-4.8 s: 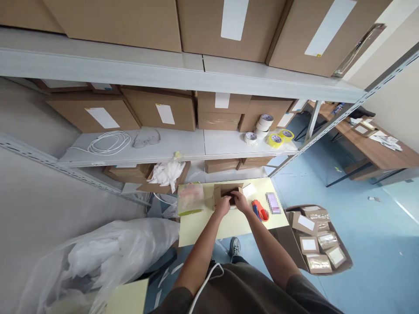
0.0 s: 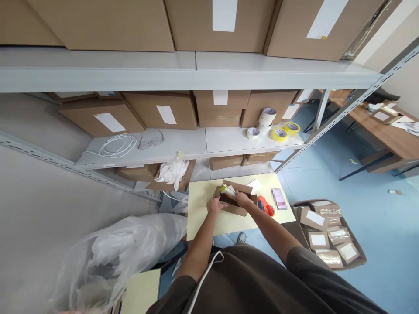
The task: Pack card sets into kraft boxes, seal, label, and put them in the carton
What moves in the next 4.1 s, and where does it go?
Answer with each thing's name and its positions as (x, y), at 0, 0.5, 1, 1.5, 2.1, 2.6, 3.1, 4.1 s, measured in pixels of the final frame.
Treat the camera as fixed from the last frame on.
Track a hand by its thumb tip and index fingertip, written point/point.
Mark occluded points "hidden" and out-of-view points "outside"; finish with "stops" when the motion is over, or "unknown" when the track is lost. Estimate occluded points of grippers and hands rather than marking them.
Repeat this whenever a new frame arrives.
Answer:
card set in clear bag with yellow strip: (229, 192) (233, 197) hidden hidden (227, 200) (226, 202) (232, 198) (232, 198)
left hand: (227, 205)/(221, 197) (229, 205)/(223, 198) (229, 207)/(221, 208) (228, 210)/(220, 209) (228, 211)/(221, 208) (228, 211)/(223, 210) (218, 207)/(208, 201) (231, 214)/(224, 201)

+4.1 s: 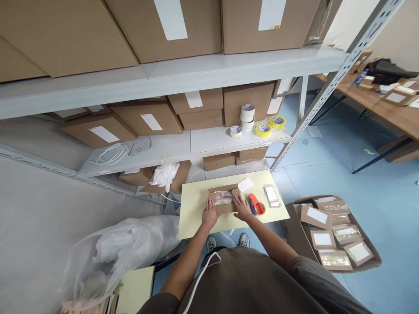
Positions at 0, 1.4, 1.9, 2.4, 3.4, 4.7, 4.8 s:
small kraft box: (225, 199) (223, 197) (225, 197) (225, 198) (220, 198) (216, 201) (216, 201)
left hand: (219, 214)/(213, 201) (212, 204)/(211, 204) (212, 203)/(210, 205) (224, 208)/(211, 198) (214, 203)/(206, 188) (206, 205)/(207, 200) (206, 205)/(206, 196)
right hand: (234, 214)/(231, 198) (237, 196)/(237, 193) (241, 197)/(237, 196) unknown

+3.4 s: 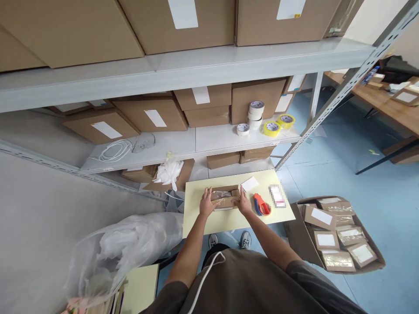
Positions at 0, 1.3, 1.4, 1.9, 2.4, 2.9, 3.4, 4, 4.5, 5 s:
orange and blue tape dispenser: (261, 205) (261, 205) (261, 205) (261, 205) (261, 205) (261, 205) (261, 205) (261, 205) (259, 201) (253, 196)
left hand: (219, 203)/(211, 187) (211, 205)/(212, 199) (211, 204)/(210, 195) (214, 207)/(209, 197) (214, 207)/(211, 199) (214, 206)/(211, 199) (213, 205)/(210, 198) (213, 200)/(208, 199) unknown
right hand: (234, 201)/(241, 186) (234, 202)/(235, 193) (234, 203)/(234, 193) (236, 203)/(235, 193) (237, 204)/(235, 193) (237, 204)/(235, 193) (236, 203)/(234, 195) (237, 206)/(235, 197) (259, 205)/(259, 207) (253, 204)/(252, 204)

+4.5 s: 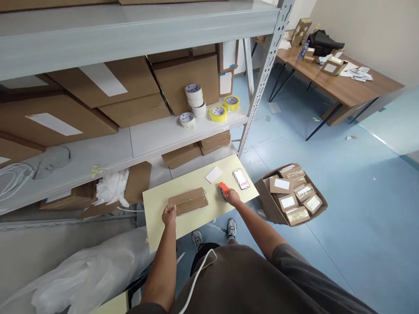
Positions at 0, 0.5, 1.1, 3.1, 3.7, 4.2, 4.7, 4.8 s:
small kraft box: (188, 203) (189, 204) (185, 208) (189, 205) (195, 204) (206, 198) (192, 198) (185, 201)
orange and blue tape dispenser: (225, 190) (218, 187) (188, 203) (189, 204) (194, 203) (238, 192) (205, 191) (188, 194)
right hand: (225, 194)/(226, 196) (217, 196)/(218, 195) (185, 207)/(191, 206) (186, 207)/(191, 205) (187, 203)/(198, 201) (232, 190)/(243, 191) (199, 190)/(211, 192) (180, 194)/(193, 193)

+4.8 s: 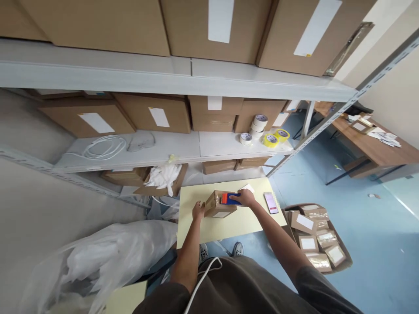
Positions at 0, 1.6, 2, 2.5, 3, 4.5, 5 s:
small kraft box: (220, 205) (208, 201) (217, 210) (228, 207) (213, 202) (210, 204) (215, 199)
orange and blue tape dispenser: (231, 199) (217, 198) (214, 206) (264, 210) (229, 199) (251, 205) (253, 209)
left hand: (204, 202)/(203, 201) (194, 190)/(194, 192) (204, 203)/(203, 203) (216, 201)/(215, 201) (199, 194)/(197, 196) (202, 199)/(201, 201) (208, 198)/(209, 198)
right hand: (229, 196)/(237, 200) (218, 195)/(224, 200) (211, 205)/(219, 203) (261, 208)/(269, 210) (229, 197)/(236, 201) (251, 210)/(251, 210) (227, 195)/(225, 197)

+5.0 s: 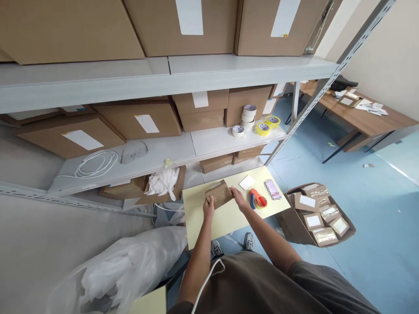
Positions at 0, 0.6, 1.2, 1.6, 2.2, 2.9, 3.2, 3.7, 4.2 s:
white shipping label: (247, 182) (247, 182) (246, 179) (245, 180) (248, 179) (251, 174) (253, 175) (251, 175) (255, 174)
left hand: (211, 195)/(212, 195) (224, 203)/(217, 199) (245, 185)/(239, 180) (242, 181)/(238, 180) (245, 178)/(244, 179) (250, 173)/(249, 169) (254, 166)/(253, 167) (258, 170)/(254, 171) (257, 169)/(253, 172)
right hand: (229, 189)/(227, 191) (233, 201)/(232, 201) (252, 183)/(251, 176) (247, 188)/(244, 181) (252, 179)/(252, 173) (258, 177)/(258, 170) (257, 174)/(254, 174) (269, 169)/(268, 171) (269, 167)/(269, 171)

